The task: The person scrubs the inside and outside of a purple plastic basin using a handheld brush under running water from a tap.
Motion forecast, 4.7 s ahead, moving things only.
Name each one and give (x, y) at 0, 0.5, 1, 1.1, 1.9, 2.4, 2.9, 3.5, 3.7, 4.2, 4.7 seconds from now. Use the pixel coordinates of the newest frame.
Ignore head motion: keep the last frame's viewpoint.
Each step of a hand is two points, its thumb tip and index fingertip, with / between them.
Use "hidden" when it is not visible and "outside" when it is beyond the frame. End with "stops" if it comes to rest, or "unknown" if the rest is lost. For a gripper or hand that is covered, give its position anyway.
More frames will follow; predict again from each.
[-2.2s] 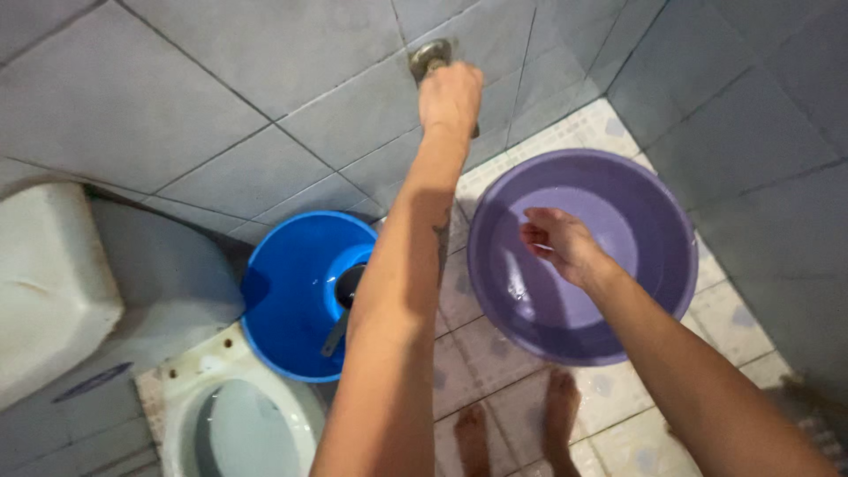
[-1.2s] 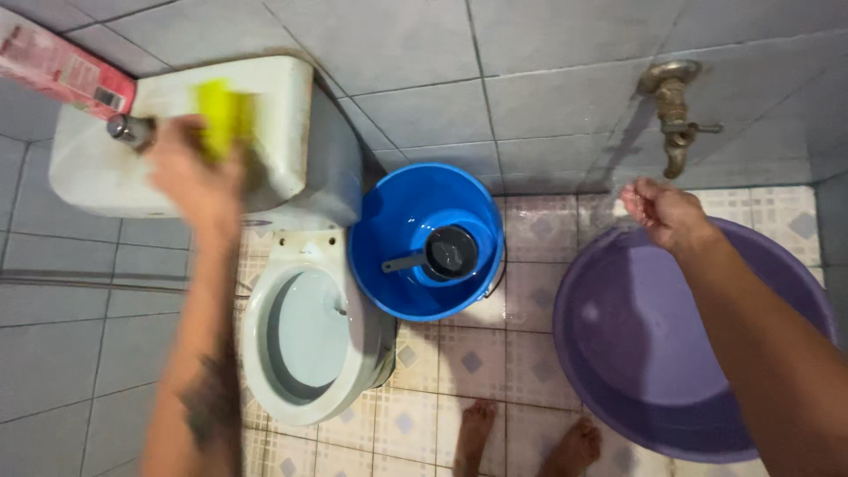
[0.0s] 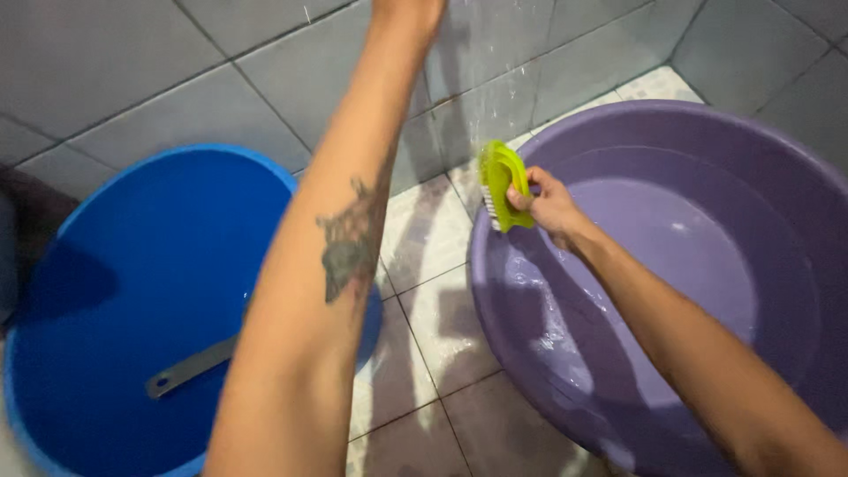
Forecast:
yellow-green scrub brush: (504, 186) (495, 227) (503, 216) (533, 213) (516, 256) (553, 231) (490, 280) (486, 268) (510, 222) (496, 240) (494, 270)
purple plastic basin: (669, 285) (669, 285) (669, 285) (669, 285) (608, 320) (598, 314) (603, 317) (603, 319) (601, 315) (604, 313) (611, 304)
right hand: (506, 192)/(510, 186) (497, 228)/(499, 226) (508, 219)/(509, 212) (533, 213)/(536, 209) (512, 274)/(527, 245) (539, 239)/(568, 224) (485, 295)/(495, 271) (481, 286)/(485, 258) (495, 233)/(510, 216) (486, 249)/(497, 228) (490, 285)/(496, 259)

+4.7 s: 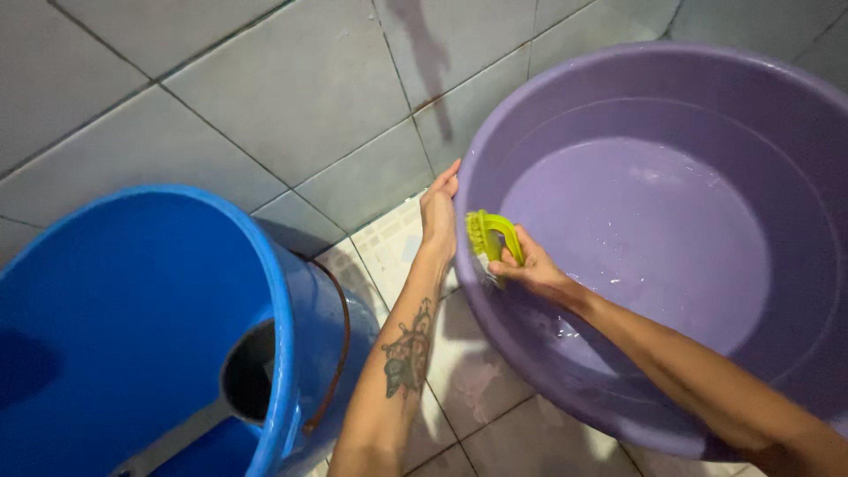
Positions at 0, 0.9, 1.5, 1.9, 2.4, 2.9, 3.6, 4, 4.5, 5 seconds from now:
yellow-green scrub brush: (493, 242) (529, 113) (511, 244) (533, 251) (528, 254) (515, 255) (520, 163) (554, 146) (522, 207) (518, 209)
purple plastic basin: (660, 252) (658, 241) (712, 251) (712, 246) (723, 248) (705, 250) (682, 236) (671, 246) (679, 237) (672, 229)
left hand: (453, 179)/(462, 162) (447, 174)/(460, 170) (478, 156)/(479, 153) (528, 166)/(544, 117) (521, 161)/(516, 116) (499, 134)/(486, 133) (481, 146)/(489, 152) (498, 152)/(495, 147) (495, 151)/(489, 142) (484, 157)/(479, 152)
right hand: (491, 264)/(493, 231) (505, 119)/(523, 108) (507, 251)/(508, 230) (526, 255)/(529, 233) (522, 260)/(526, 235) (513, 267)/(517, 240) (508, 178)/(521, 154) (537, 156)/(556, 142) (513, 210)/(526, 191) (504, 211)/(510, 187)

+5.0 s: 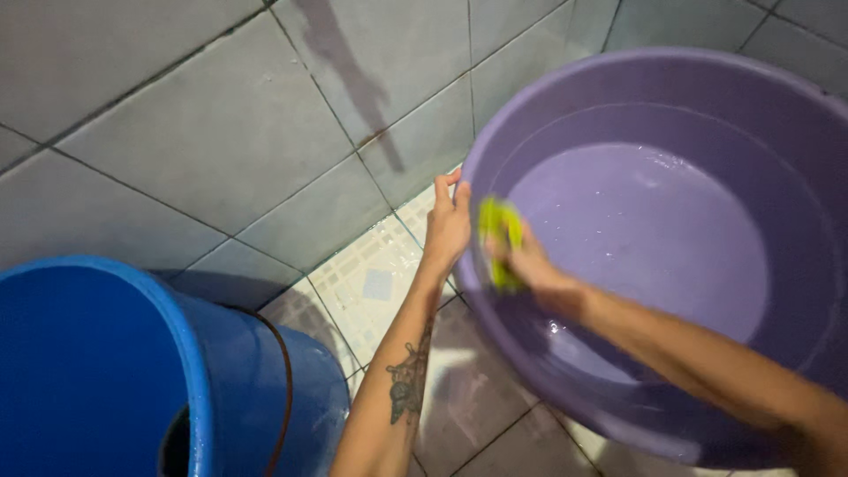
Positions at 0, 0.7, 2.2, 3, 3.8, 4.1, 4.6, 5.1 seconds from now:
yellow-green scrub brush: (501, 238) (543, 102) (531, 202) (503, 224) (505, 210) (578, 151) (501, 259) (559, 163)
purple plastic basin: (657, 256) (658, 270) (672, 295) (658, 280) (659, 273) (663, 279) (659, 279) (647, 279)
left hand: (462, 188)/(458, 182) (441, 197)/(469, 191) (459, 182)/(456, 205) (475, 189)/(479, 188) (470, 191)/(471, 185) (488, 212)/(471, 197) (470, 171)/(467, 189) (474, 194)/(467, 206)
right hand: (487, 241)/(492, 216) (525, 123)/(556, 89) (524, 217)/(535, 192) (491, 245)/(512, 213) (496, 221)/(524, 193) (559, 154)/(598, 150) (499, 280)/(503, 252) (548, 165)/(564, 158)

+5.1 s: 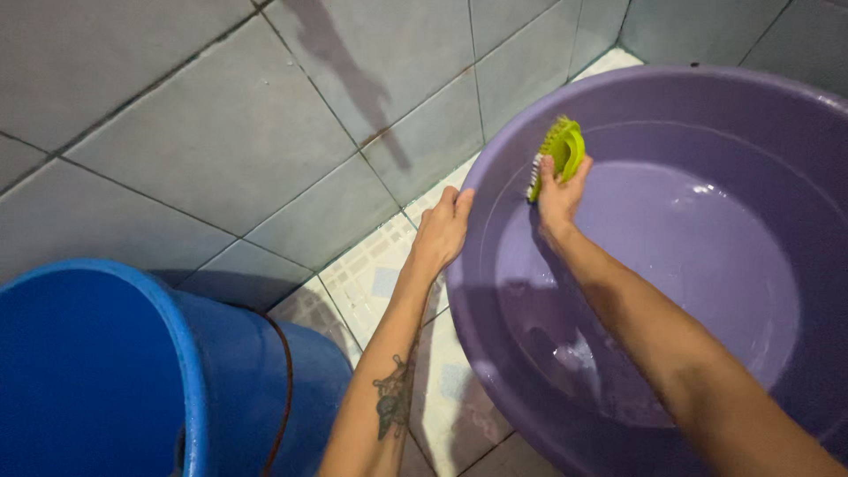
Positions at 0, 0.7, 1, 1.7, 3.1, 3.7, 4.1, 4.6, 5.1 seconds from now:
yellow-green scrub brush: (559, 154) (520, 177) (495, 235) (509, 137) (458, 136) (497, 236) (550, 126) (496, 196) (507, 185)
purple plastic basin: (656, 278) (664, 272) (670, 268) (668, 268) (672, 251) (671, 268) (660, 259) (657, 258) (654, 238)
left hand: (467, 193)/(461, 206) (457, 188)/(451, 200) (458, 188)/(447, 197) (454, 202)/(449, 210) (459, 220)/(461, 234) (456, 162)/(463, 180) (463, 171)/(463, 183) stops
right hand: (547, 156)/(564, 149) (511, 172)/(523, 168) (484, 239)/(496, 226) (498, 151)/(516, 133) (454, 157)/(467, 119) (490, 249)/(497, 224) (535, 134)/(570, 112) (488, 212)/(501, 187) (496, 198)/(514, 179)

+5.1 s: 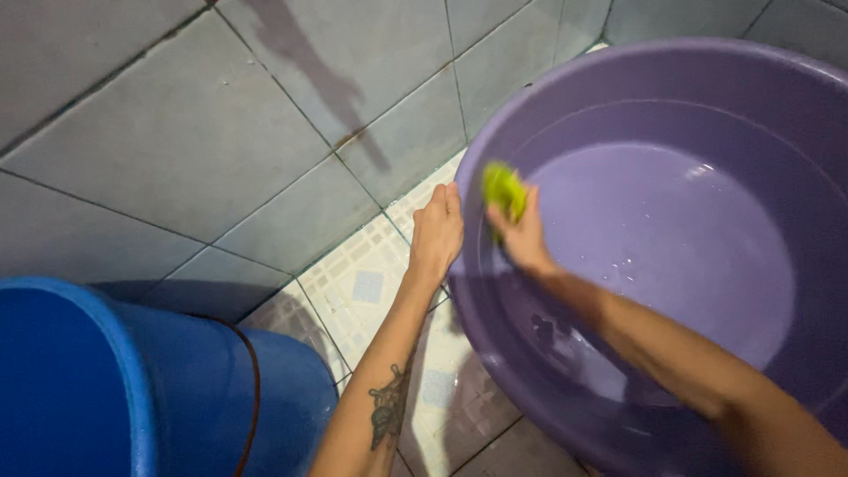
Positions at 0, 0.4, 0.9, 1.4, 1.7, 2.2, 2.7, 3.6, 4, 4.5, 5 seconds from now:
yellow-green scrub brush: (504, 195) (559, 137) (495, 226) (509, 186) (499, 168) (487, 197) (473, 132) (453, 194) (464, 159) (533, 122) (514, 166)
purple plastic basin: (657, 260) (656, 263) (664, 264) (659, 253) (670, 269) (657, 254) (654, 240) (689, 269) (684, 262) (690, 287) (679, 274)
left hand: (451, 185)/(454, 198) (466, 190)/(453, 197) (463, 189)/(450, 200) (466, 192)/(453, 203) (463, 192)/(454, 203) (489, 197)/(447, 206) (505, 210)/(451, 210) (493, 233)/(447, 240) (473, 247)/(464, 253) (484, 264)/(478, 282) (462, 196)/(458, 180)
right hand: (492, 209)/(511, 188) (535, 142)/(561, 132) (482, 241)/(498, 221) (498, 195)/(516, 179) (488, 183)/(511, 163) (482, 216)/(495, 195) (468, 156)/(479, 119) (459, 213)/(465, 172) (461, 192)/(469, 147) (517, 140)/(540, 107) (503, 184)/(519, 160)

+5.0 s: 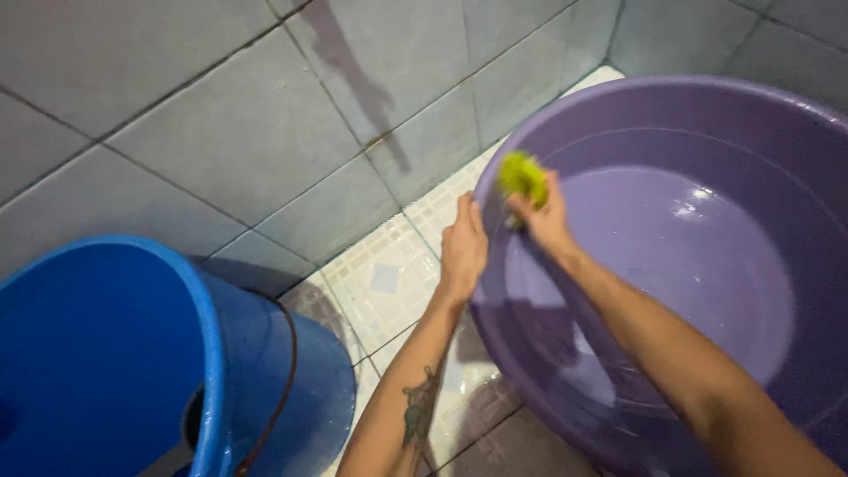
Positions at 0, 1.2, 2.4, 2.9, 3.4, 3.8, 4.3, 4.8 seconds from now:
yellow-green scrub brush: (522, 182) (508, 228) (532, 148) (517, 114) (474, 197) (490, 195) (501, 181) (491, 244)
purple plastic basin: (669, 278) (662, 265) (664, 267) (671, 270) (678, 256) (680, 279) (654, 279) (645, 261)
left hand: (475, 205)/(472, 192) (477, 217)/(462, 202) (482, 219)/(471, 208) (477, 219)/(465, 217) (486, 254)/(470, 262) (472, 298)/(461, 311) (456, 189)/(453, 193) (456, 186)/(450, 184)
right hand: (512, 198)/(527, 176) (499, 232)/(510, 212) (517, 157)/(537, 141) (509, 141)/(523, 99) (474, 213)/(477, 176) (481, 222)/(483, 186) (494, 199)/(508, 178) (484, 253)/(494, 229)

